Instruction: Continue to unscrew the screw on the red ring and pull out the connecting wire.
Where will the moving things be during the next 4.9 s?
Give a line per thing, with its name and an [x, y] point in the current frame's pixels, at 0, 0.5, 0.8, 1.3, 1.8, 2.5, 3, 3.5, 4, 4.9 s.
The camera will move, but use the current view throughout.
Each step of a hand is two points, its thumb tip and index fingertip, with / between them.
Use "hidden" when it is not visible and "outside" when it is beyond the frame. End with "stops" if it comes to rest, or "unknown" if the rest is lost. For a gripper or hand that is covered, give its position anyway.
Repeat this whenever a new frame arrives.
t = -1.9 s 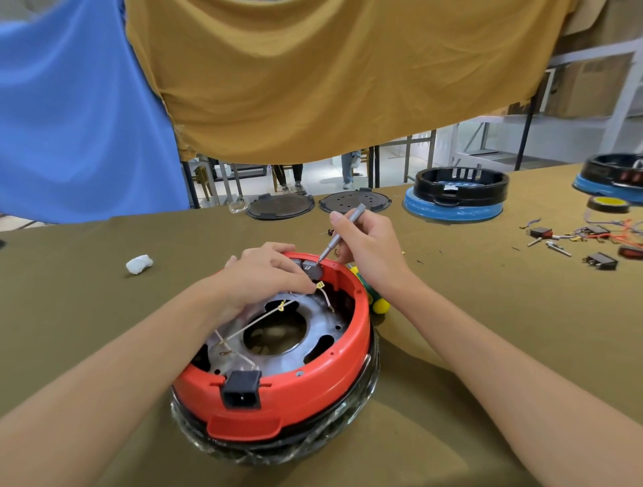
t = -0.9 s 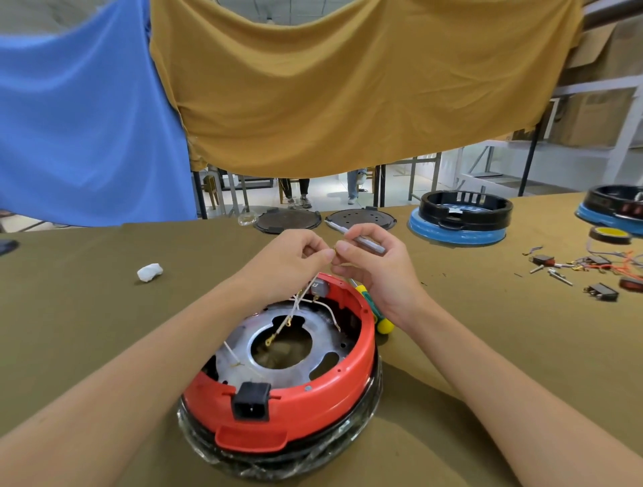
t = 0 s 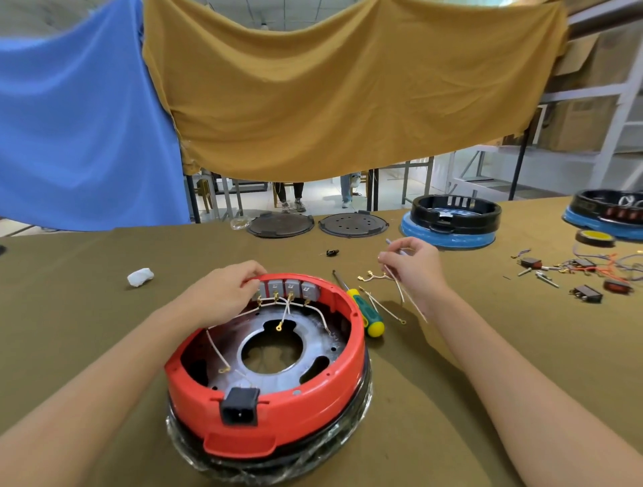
red ring cooker housing: [268, 362] [269, 365] [268, 367] [268, 371] [269, 369] [265, 375] [265, 375] [267, 375] [267, 375] [260, 373]
small gray screwdriver: [399, 249] [387, 237] [342, 258] [325, 270] [324, 273] [320, 276] [316, 281] [313, 282] [307, 274] [312, 273]
long white wire with brass terminals: [407, 294] [401, 316] stops
short white wire with ring terminal: [285, 313] [285, 313] [285, 313] [283, 320] [282, 323] [280, 326] stops
left hand: [256, 278]/[266, 274] [259, 278]/[274, 277] [266, 281]/[278, 276] [295, 296]/[289, 298] [296, 300]/[289, 306] [299, 304]/[291, 312] [299, 302]/[290, 313] [300, 303]/[292, 312] [301, 305]/[289, 313] [302, 309]/[292, 313]
right hand: [381, 261]/[386, 253] [385, 231]/[374, 234] [342, 247]/[335, 256] [321, 260]/[322, 270] [319, 263]/[321, 271] [312, 263]/[317, 275] [304, 275]/[309, 283] [299, 279]/[305, 285] [291, 264]/[304, 280] [301, 260]/[310, 280]

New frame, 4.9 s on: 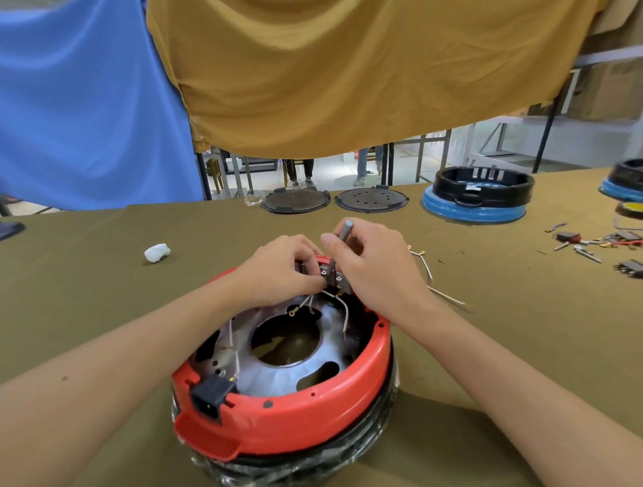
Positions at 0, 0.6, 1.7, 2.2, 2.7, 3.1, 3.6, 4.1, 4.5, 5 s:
small gray screwdriver: [339, 246] [338, 253] [338, 250] [338, 250] [341, 252] [339, 253] [342, 249] [342, 251] [342, 251] [351, 253]
right hand: [326, 232]/[336, 253] [323, 248]/[330, 260] [322, 241]/[331, 257] [322, 241]/[333, 257] [326, 239]/[336, 258] [324, 240]/[336, 257] [329, 235]/[336, 253] [327, 237]/[335, 255] [329, 239]/[335, 256] [342, 247]/[341, 255]

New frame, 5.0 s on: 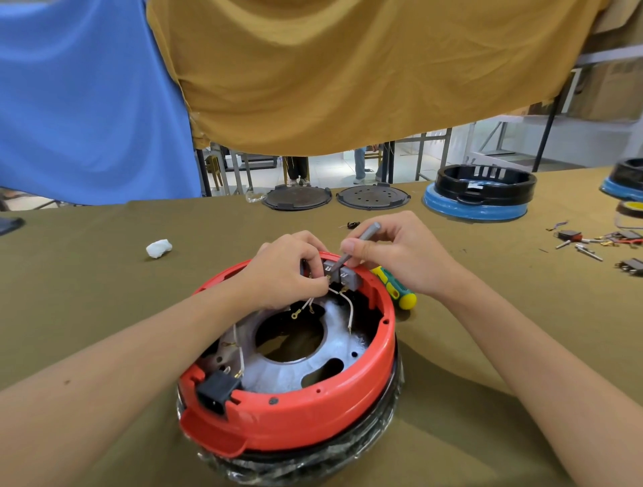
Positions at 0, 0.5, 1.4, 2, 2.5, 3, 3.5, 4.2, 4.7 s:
small gray screwdriver: [355, 248] [354, 251] [352, 250] [352, 248] [354, 247] [369, 230] [371, 213] [359, 220] [432, 226]
short white wire with ring terminal: [304, 305] [306, 305] [306, 306] [306, 305] [303, 308] [305, 304] [326, 245] [342, 252] [420, 256]
left hand: [326, 284]/[320, 287] [325, 283]/[319, 287] [326, 283]/[318, 286] [328, 284]/[320, 287] [327, 285]/[317, 288] [330, 280]/[318, 282] [327, 225]/[328, 231] [335, 229]/[335, 237] [277, 257]/[290, 260]
right hand: [346, 242]/[345, 251] [346, 250]/[344, 258] [342, 248]/[342, 256] [343, 241]/[345, 252] [347, 237]/[347, 249] [364, 215]/[357, 234] [368, 203]/[358, 213] [335, 240]/[345, 222] [408, 248]/[409, 236]

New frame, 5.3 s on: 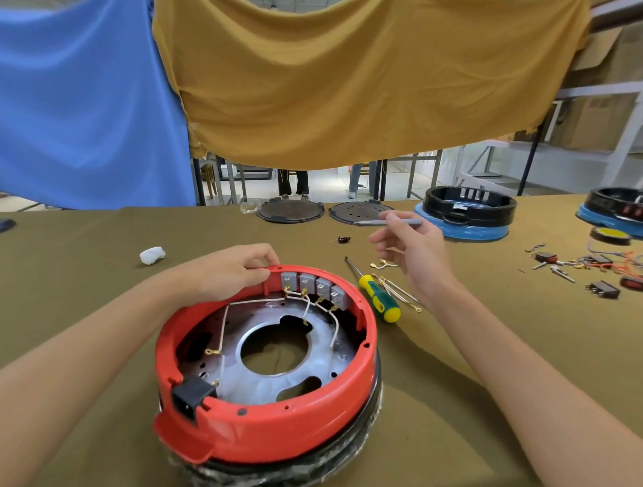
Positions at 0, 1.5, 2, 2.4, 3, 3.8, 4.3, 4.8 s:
red ring cooker housing: [268, 359] [261, 371] stops
small gray screwdriver: [390, 222] [331, 265] [329, 270] [328, 269] [327, 270] [332, 264] stops
left hand: [269, 271]/[279, 274] [313, 305]/[312, 303] [308, 303]/[309, 300] [306, 302]/[310, 296] [306, 302]/[313, 298] [312, 309]/[312, 304] stops
right hand: [390, 219]/[380, 219] [319, 253]/[329, 265] [314, 259]/[324, 270] [312, 261]/[324, 274] [312, 261]/[323, 274] [321, 250]/[327, 266] stops

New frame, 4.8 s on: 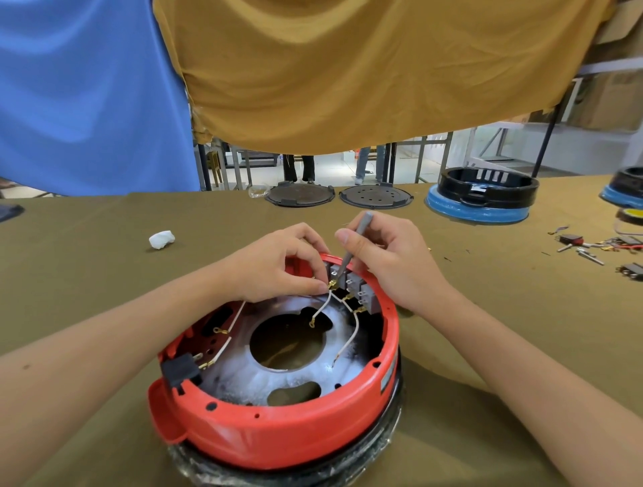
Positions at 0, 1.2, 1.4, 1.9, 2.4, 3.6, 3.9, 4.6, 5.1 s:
red ring cooker housing: [280, 354] [280, 354] [280, 354] [280, 354] [280, 354] [264, 352] stops
small gray screwdriver: [354, 244] [354, 244] [354, 244] [356, 244] [358, 240] [346, 245] [342, 249] [341, 248] [336, 254]
bent white wire with brass terminals: [243, 304] [243, 304] [243, 304] [243, 304] [243, 304] [281, 280] [254, 293] [287, 280] [299, 284]
left hand: [330, 290]/[328, 286] [331, 288]/[330, 286] [331, 290]/[330, 288] [329, 291]/[328, 289] [328, 290]/[327, 287] [317, 285]/[302, 263] [321, 284]/[300, 274] [317, 288]/[315, 284] [308, 274]/[310, 277]
right hand: [339, 231]/[346, 247] [341, 231]/[348, 246] [343, 228]/[348, 245] [343, 228]/[348, 244] [344, 225]/[348, 240] [335, 235]/[339, 250] [329, 240]/[335, 252] [329, 239]/[334, 253] [325, 250]/[326, 257]

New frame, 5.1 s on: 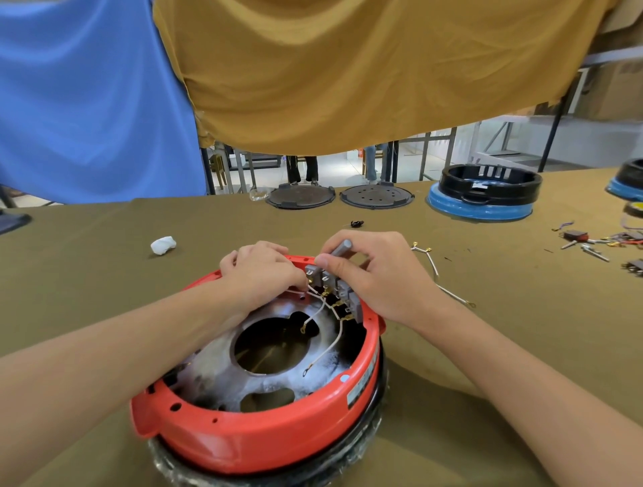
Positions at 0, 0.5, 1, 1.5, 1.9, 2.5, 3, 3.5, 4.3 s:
small gray screwdriver: [331, 258] [334, 254] [329, 261] [334, 253] [332, 258] [333, 257] [336, 253] [335, 254] [357, 222]
bent white wire with brass terminals: [289, 291] [290, 292] [291, 292] [290, 292] [289, 291] [289, 292] [287, 291] [287, 292] [248, 289]
left hand: [305, 278]/[307, 281] [305, 277]/[310, 277] [306, 276]/[303, 265] [306, 278]/[302, 262] [305, 276]/[304, 264] [308, 278]/[304, 263] [306, 278]/[303, 263] [307, 279]/[301, 263] [305, 238]/[302, 253]
right hand: [319, 255]/[321, 262] [324, 245]/[323, 260] [317, 256]/[316, 264] [323, 246]/[324, 260] [320, 252]/[322, 263] [322, 247]/[324, 261] [326, 245]/[327, 260] [326, 244]/[326, 259] [347, 218]/[341, 226]

